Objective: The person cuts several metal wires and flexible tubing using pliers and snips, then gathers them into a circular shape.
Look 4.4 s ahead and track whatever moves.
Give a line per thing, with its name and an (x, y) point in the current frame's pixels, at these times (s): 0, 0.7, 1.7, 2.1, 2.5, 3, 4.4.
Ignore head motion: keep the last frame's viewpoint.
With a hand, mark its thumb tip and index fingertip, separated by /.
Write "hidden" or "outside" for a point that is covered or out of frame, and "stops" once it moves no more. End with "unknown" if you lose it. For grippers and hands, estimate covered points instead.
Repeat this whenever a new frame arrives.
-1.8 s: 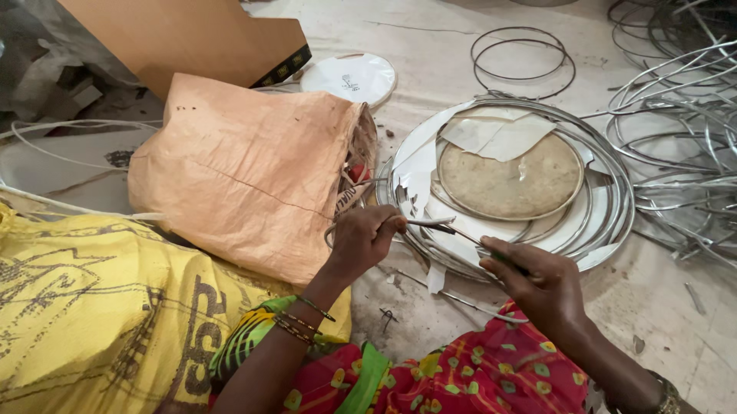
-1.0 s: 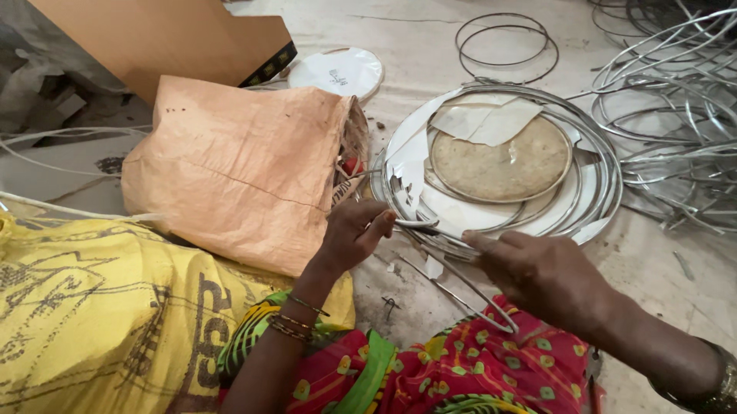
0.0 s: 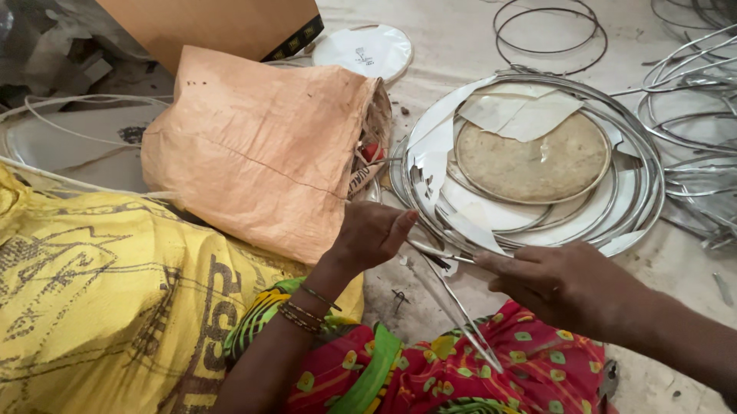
open silver metal hoop: (424, 248) (422, 230) (432, 200) (428, 175) (416, 211) (413, 225) (423, 186)
green-handled screwdriver: (481, 263) (508, 234) (510, 213) (493, 189) (487, 218) (489, 234) (507, 185)
left hand: (414, 212)/(393, 236) (413, 211)/(400, 228) (433, 200)/(409, 208) (428, 176)/(402, 192) (420, 215)/(389, 219) (416, 233)/(383, 232) (417, 196)/(399, 204)
right hand: (500, 293)/(468, 254) (513, 260)/(481, 235) (522, 232)/(507, 201) (500, 204)/(497, 175) (502, 233)/(490, 211) (497, 255)/(476, 230) (502, 194)/(512, 178)

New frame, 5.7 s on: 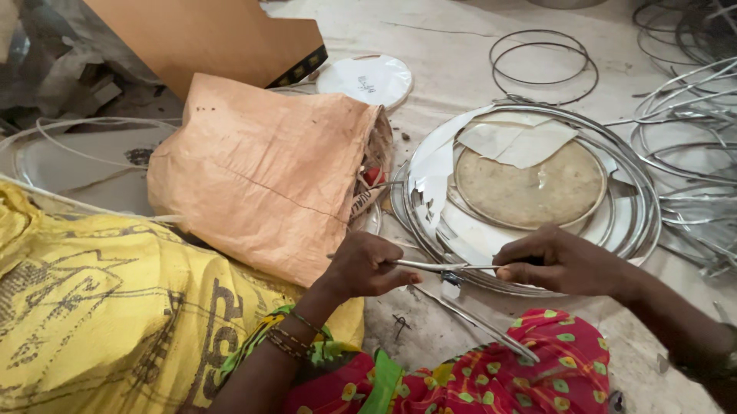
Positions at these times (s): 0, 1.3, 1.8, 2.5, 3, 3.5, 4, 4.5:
open silver metal hoop: (415, 265) (420, 247) (419, 217) (401, 185) (428, 198) (397, 226) (385, 262) (367, 220)
green-handled screwdriver: (504, 266) (507, 242) (530, 231) outside outside outside stops
red-handled pliers: (617, 404) (617, 404) (617, 404) (617, 404) (617, 404) (617, 404) outside (520, 359)
left hand: (419, 281)/(373, 271) (420, 257)/(402, 260) (412, 226)/(402, 236) (371, 207)/(385, 219) (383, 212)/(388, 221) (480, 254)/(485, 248) (479, 259)/(485, 252) (382, 233)/(381, 213)
right hand: (498, 277)/(508, 283) (493, 250)/(499, 242) (519, 240)/(530, 234) outside outside outside outside (554, 393)/(500, 344)

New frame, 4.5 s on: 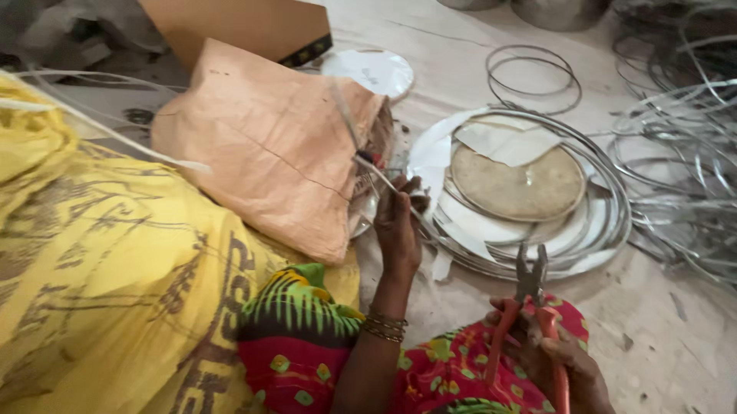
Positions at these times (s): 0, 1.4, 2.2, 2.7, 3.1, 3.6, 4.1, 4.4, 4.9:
open silver metal hoop: (389, 184) (389, 237) (389, 235) (426, 249) (468, 229) (471, 251) (494, 227) (496, 224) (380, 262)
red-handled pliers: (529, 305) (495, 298) (501, 303) (572, 333) (593, 362) (604, 368) (603, 362) (606, 362) (615, 341)
left hand: (403, 197)/(402, 180) (487, 302)/(511, 323) (496, 294)/(518, 305) (501, 245)/(498, 214) (551, 240)/(534, 231) (590, 327)/(599, 314) (582, 315)/(591, 317) (580, 313)/(592, 316) (572, 339)/(580, 348)
right hand: (550, 340)/(500, 305) (518, 346)/(475, 311) (520, 340)/(489, 322) (562, 382)/(539, 339) (583, 413)/(545, 369) outside/(541, 375) outside/(546, 370) outside/(548, 372) (611, 398)/(550, 352)

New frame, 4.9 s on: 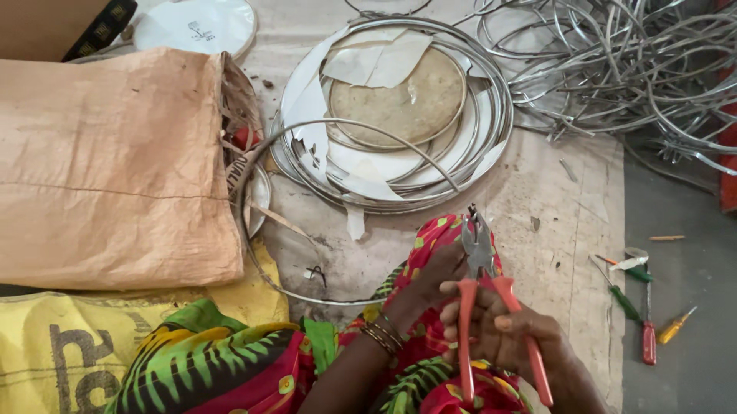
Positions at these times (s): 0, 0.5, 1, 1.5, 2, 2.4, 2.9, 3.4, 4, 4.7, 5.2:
open silver metal hoop: (259, 265) (285, 261) (280, 257) (337, 250) (364, 254) (343, 218) (563, 314) outside (369, 274) (333, 257) (343, 260)
red-handled pliers: (484, 282) (462, 270) (457, 258) (535, 271) (521, 293) (502, 305) (506, 310) (509, 317) (509, 312) (510, 305) (499, 280)
left hand: (470, 249)/(480, 253) (451, 276)/(467, 286) (462, 280)/(477, 282) (310, 226)/(281, 241) (318, 197)/(340, 196) (383, 224)/(405, 212) (451, 330)/(461, 313) (468, 334)/(481, 320) (333, 254)/(361, 248) (204, 211)/(242, 204) (298, 264)/(326, 249)
right hand: (504, 322)/(446, 289) (477, 310)/(432, 272) (455, 285)/(430, 260) (547, 276)/(515, 265) (533, 303)/(508, 289) (487, 322)/(495, 301) (492, 320)/(488, 322) (508, 338)/(498, 334) (500, 327)/(499, 323) (510, 327)/(503, 295) (494, 308)/(482, 291)

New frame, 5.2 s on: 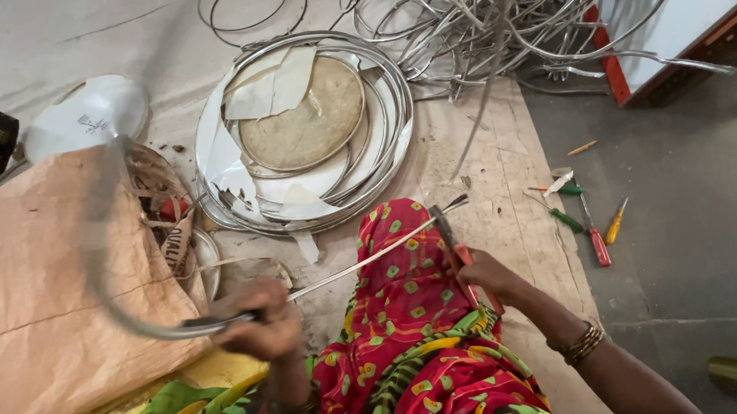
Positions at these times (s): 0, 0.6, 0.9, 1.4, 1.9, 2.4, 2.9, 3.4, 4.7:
open silver metal hoop: (294, 296) (435, 250) (435, 246) (466, 242) (519, 277) (308, 218) (284, 275) (282, 276) (139, 266)
red-handled pliers: (459, 251) (474, 257) (481, 261) (487, 245) (490, 244) (486, 246) (478, 245) (458, 238) (281, 288)
left hand: (227, 332)/(257, 301) (350, 302)/(352, 298) (346, 302)/(350, 298) (346, 303)/(352, 299) (362, 308)/(359, 300) (297, 302)/(320, 291) (183, 284)/(225, 277) (183, 256)/(211, 261) (199, 276)/(218, 265)
right hand: (462, 279)/(448, 266) (469, 276)/(460, 263) (481, 283)/(469, 270) (488, 267)/(480, 254) (478, 260)/(491, 272) (479, 264)/(476, 257) (475, 266)/(472, 250) (453, 262)/(441, 240) (290, 299)/(282, 275)

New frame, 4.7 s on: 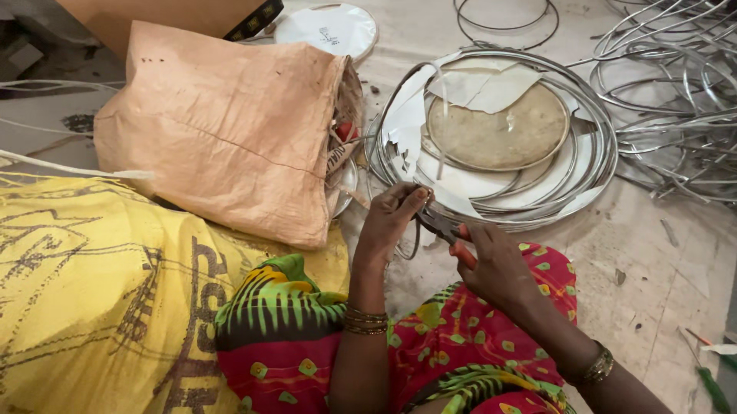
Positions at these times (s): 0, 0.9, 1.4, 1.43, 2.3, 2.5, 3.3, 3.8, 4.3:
open silver metal hoop: (386, 161) (391, 168) (367, 160) (367, 159) (396, 172) (386, 180) (383, 184) (404, 194) (377, 165)
red-handled pliers: (457, 239) (425, 240) (422, 265) (423, 268) (420, 274) (414, 282) (410, 288) (416, 300) (396, 264)
left hand: (419, 191)/(428, 194) (378, 179)/(387, 186) (364, 176)/(372, 181) (362, 175)/(371, 180) (365, 200)/(380, 204) (358, 211)/(373, 214) (364, 222)/(382, 225) (377, 231)/(391, 237) (365, 203)/(378, 206)
right hand: (458, 252)/(464, 231) (442, 279)/(426, 254) (438, 301)/(418, 269) (440, 302)/(417, 271) (452, 297)/(427, 291) (445, 308)/(405, 295) (442, 306)/(418, 306) (443, 322)/(404, 311) (417, 294)/(379, 279)

